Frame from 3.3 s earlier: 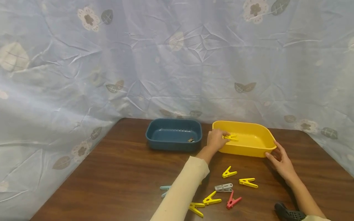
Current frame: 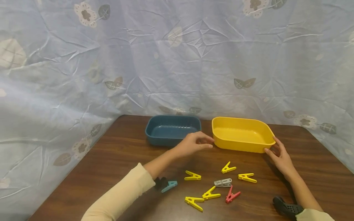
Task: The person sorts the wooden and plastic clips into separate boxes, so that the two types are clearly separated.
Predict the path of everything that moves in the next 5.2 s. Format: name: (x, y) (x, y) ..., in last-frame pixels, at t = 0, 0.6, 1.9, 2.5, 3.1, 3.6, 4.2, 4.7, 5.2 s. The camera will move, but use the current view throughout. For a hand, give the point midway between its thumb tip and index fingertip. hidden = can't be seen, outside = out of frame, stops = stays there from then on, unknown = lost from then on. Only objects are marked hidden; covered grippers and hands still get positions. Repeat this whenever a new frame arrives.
light blue plastic clothespin: (171, 185) (171, 185) (170, 181) (170, 179) (171, 178) (174, 173) (183, 159) (193, 146) (204, 135)
left hand: (212, 144) (182, 169) (169, 181) (169, 179) (169, 178) (173, 173) (181, 159) (191, 147) (203, 136)

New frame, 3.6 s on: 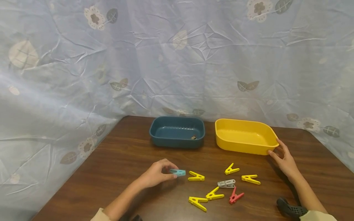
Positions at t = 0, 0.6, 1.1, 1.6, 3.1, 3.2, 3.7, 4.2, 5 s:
light blue plastic clothespin: (178, 173) (187, 159) (197, 147) (208, 136) (229, 132) (230, 132) (229, 134) stops
left hand: (177, 173) (185, 160) (195, 148) (207, 137) (227, 132) stops

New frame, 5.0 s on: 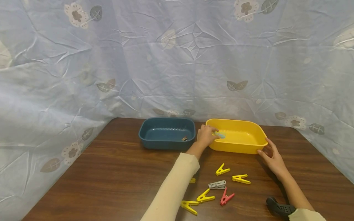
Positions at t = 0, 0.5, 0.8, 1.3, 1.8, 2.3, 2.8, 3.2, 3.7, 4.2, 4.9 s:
yellow plastic clothespin: (192, 180) (192, 180) (192, 180) (192, 180) (192, 180) (192, 180) (192, 180) (187, 179) (187, 177) stops
left hand: (218, 134) (218, 133) (220, 132) (213, 130) (201, 151) (189, 160) (186, 178) (184, 179) (184, 177) stops

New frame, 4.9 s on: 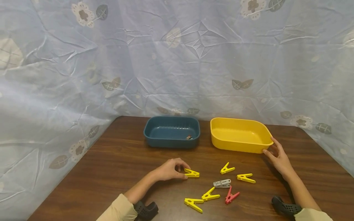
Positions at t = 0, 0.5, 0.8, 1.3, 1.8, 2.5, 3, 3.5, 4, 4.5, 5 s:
yellow plastic clothespin: (192, 174) (193, 173) (193, 170) (197, 165) (206, 156) (216, 140) (221, 128) (225, 130) stops
left hand: (188, 173) (189, 172) (189, 171) (193, 165) (201, 155) (211, 140) (217, 129) (221, 130) stops

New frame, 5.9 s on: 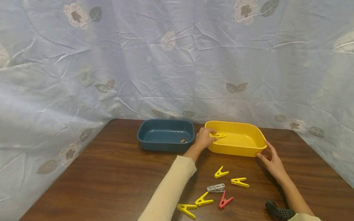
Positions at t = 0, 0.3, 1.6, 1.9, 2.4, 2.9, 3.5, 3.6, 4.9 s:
left hand: (217, 136) (216, 135) (222, 147) (217, 166) (196, 186) (191, 207) stops

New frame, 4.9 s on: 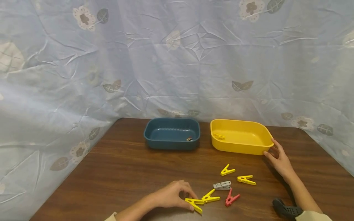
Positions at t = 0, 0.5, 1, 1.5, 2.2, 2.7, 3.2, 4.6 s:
yellow plastic clothespin: (194, 203) (194, 198) (198, 186) (206, 172) (216, 158) (219, 148) (221, 141) (228, 136)
left hand: (195, 204) (196, 199) (200, 186) (206, 174) (216, 158) (219, 150) (221, 143) (228, 136)

